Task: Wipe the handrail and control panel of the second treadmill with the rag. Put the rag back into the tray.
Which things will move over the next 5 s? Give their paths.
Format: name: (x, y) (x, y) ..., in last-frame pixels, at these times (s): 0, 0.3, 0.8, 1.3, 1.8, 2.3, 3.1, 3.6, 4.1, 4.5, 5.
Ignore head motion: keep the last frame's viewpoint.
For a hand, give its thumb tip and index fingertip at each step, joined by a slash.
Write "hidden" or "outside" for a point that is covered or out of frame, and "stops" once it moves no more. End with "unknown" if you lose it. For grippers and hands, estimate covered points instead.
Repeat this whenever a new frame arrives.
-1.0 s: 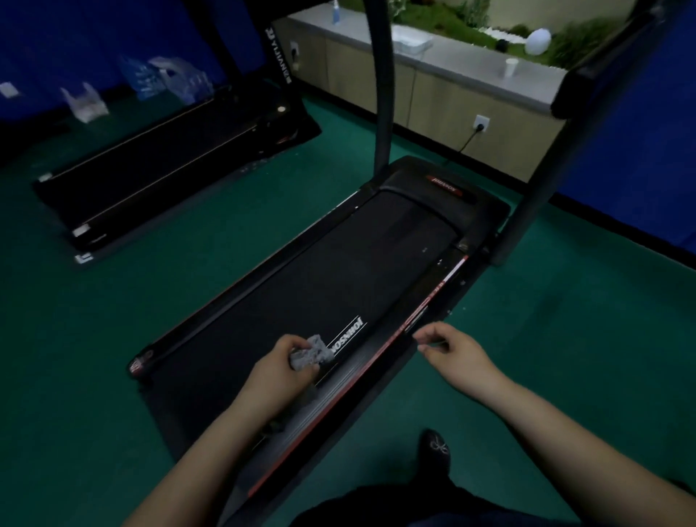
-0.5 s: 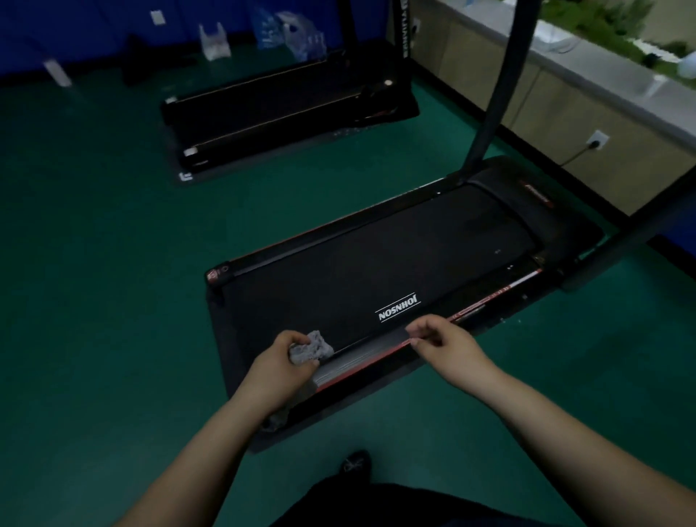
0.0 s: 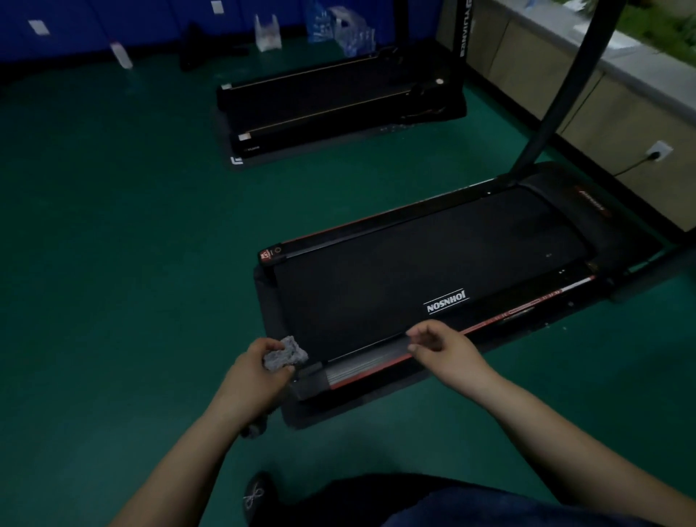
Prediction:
gray rag: (285, 355) (150, 345) (121, 270) (118, 171) (125, 93) (203, 45) (295, 9) (350, 2) outside outside outside
left hand: (290, 364)/(284, 346) (152, 355)/(154, 336) (123, 276)/(127, 264) (122, 175)/(124, 169) (125, 97)/(131, 92) (203, 50)/(208, 44) (295, 11)/(300, 10) (350, 3)/(355, 2) outside outside outside
right hand: (408, 347)/(407, 338) (286, 344)/(284, 334) (230, 266)/(233, 260) (212, 173)/(213, 168) (190, 110)/(191, 104) (246, 65)/(246, 57) (325, 21)/(326, 14) (372, 17)/(374, 13) outside outside outside

